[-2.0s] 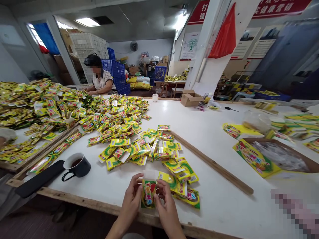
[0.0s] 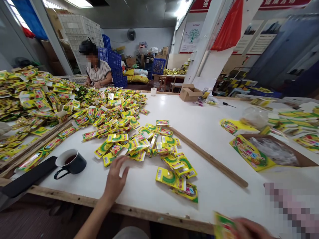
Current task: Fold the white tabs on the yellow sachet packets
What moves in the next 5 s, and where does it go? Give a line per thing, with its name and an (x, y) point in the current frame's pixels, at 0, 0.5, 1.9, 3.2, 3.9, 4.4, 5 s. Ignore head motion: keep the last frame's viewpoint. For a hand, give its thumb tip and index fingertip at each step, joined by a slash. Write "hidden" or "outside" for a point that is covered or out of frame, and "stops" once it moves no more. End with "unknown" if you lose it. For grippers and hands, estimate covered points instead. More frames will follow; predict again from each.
yellow sachet packet: (118, 150) (117, 158) (149, 195) (147, 195) (195, 216) hidden hidden
yellow sachet packet: (131, 145) (131, 145) (131, 145) (131, 145) (131, 145) (138, 163) (155, 201)
left hand: (127, 167)/(129, 158) (120, 156)/(123, 151) (145, 187)/(148, 178) (146, 179)/(146, 180) (138, 171)/(138, 163) (141, 165)/(139, 160) (151, 187)/(152, 183)

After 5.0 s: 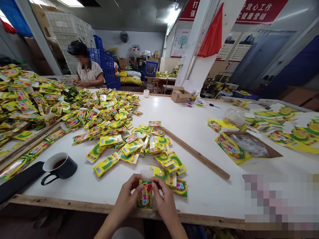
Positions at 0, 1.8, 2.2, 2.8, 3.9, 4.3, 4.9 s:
yellow sachet packet: (107, 164) (117, 167) (150, 191) (147, 193) (146, 196) (164, 198) hidden
yellow sachet packet: (133, 147) (133, 147) (133, 147) (133, 147) (133, 147) (133, 147) (136, 154)
left hand: (144, 184)/(145, 181) (117, 174)/(112, 163) (146, 186)/(144, 174) (145, 187)/(146, 177) (144, 184)/(146, 182) (147, 179)/(148, 170) (131, 159)/(128, 149)

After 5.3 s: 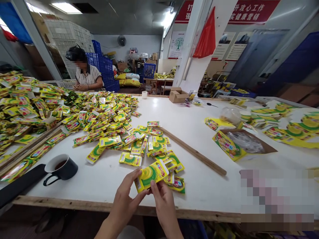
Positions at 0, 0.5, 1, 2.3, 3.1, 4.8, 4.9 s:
yellow sachet packet: (151, 176) (150, 182) (148, 183) (140, 178) (142, 190) hidden hidden
left hand: (144, 189)/(142, 172) (141, 179)/(138, 182) (139, 179)/(136, 182) (144, 184)/(146, 182) (142, 180)/(141, 176) (132, 163)/(132, 157) (132, 164)/(132, 161)
right hand: (151, 179)/(147, 178) (152, 186)/(148, 181) (149, 187)/(145, 181) (148, 182)/(147, 179) (148, 176)/(146, 177) unknown

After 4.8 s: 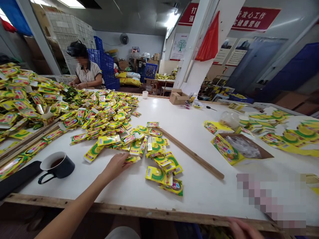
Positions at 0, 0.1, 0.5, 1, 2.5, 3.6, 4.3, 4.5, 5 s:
yellow sachet packet: (132, 159) (130, 166) (141, 193) (140, 191) (140, 192) (140, 193) (202, 210) hidden hidden
yellow sachet packet: (162, 161) (162, 161) (162, 161) (162, 161) (162, 161) (162, 161) (162, 161) (161, 160) (149, 182)
left hand: (131, 163)/(131, 157) (131, 165)/(132, 162) (142, 188)/(141, 179) (138, 181)/(141, 178) (138, 182)/(140, 179) (141, 183)/(144, 182) (147, 178)/(149, 169) (152, 162)/(157, 154) (145, 183)/(140, 168)

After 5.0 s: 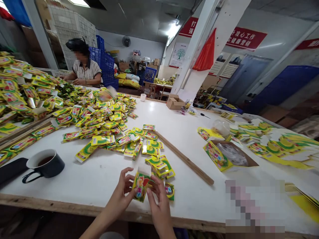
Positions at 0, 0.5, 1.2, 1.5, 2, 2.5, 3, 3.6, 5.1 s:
yellow sachet packet: (141, 185) (137, 195) (136, 196) (137, 196) (172, 212) hidden hidden hidden hidden
yellow sachet packet: (149, 176) (149, 176) (149, 176) (149, 176) (151, 177) (152, 184) (143, 196) (138, 197) hidden
yellow sachet packet: (155, 163) (155, 163) (155, 163) (155, 163) (155, 163) (155, 163) (155, 163) (155, 163) (147, 159)
left hand: (137, 186)/(133, 170) (137, 186)/(137, 180) (138, 181)/(138, 180) (137, 181)/(138, 181) (142, 183)/(145, 178) (150, 183)/(150, 184) (140, 194)/(140, 179) (136, 184)/(138, 183) (145, 163)/(145, 155)
right hand: (149, 188)/(151, 177) (145, 182)/(142, 181) (142, 180)/(140, 182) (142, 181)/(141, 182) (180, 204)/(177, 202) (183, 216)/(180, 211) (148, 188)/(145, 184) (142, 184)/(139, 182) (189, 212)/(186, 206)

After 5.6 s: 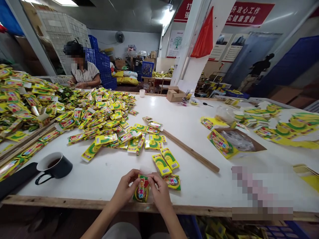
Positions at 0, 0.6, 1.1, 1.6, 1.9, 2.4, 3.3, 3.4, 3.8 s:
yellow sachet packet: (161, 165) (161, 165) (161, 165) (161, 165) (159, 163) (141, 174) (144, 186) stops
left hand: (141, 178)/(143, 176) (139, 176)/(139, 175) (138, 180)/(140, 179) (139, 179)/(141, 179) (136, 180)/(138, 180) (140, 177)/(136, 165) (143, 179)/(144, 175) (143, 179)/(143, 173) (144, 176)/(144, 175)
right hand: (148, 178)/(145, 179) (145, 177)/(143, 176) (143, 179)/(141, 178) (211, 201)/(209, 193) (155, 170)/(158, 164) (148, 174)/(150, 167) (149, 175)/(150, 167) (149, 175)/(149, 170) (149, 177)/(148, 176)

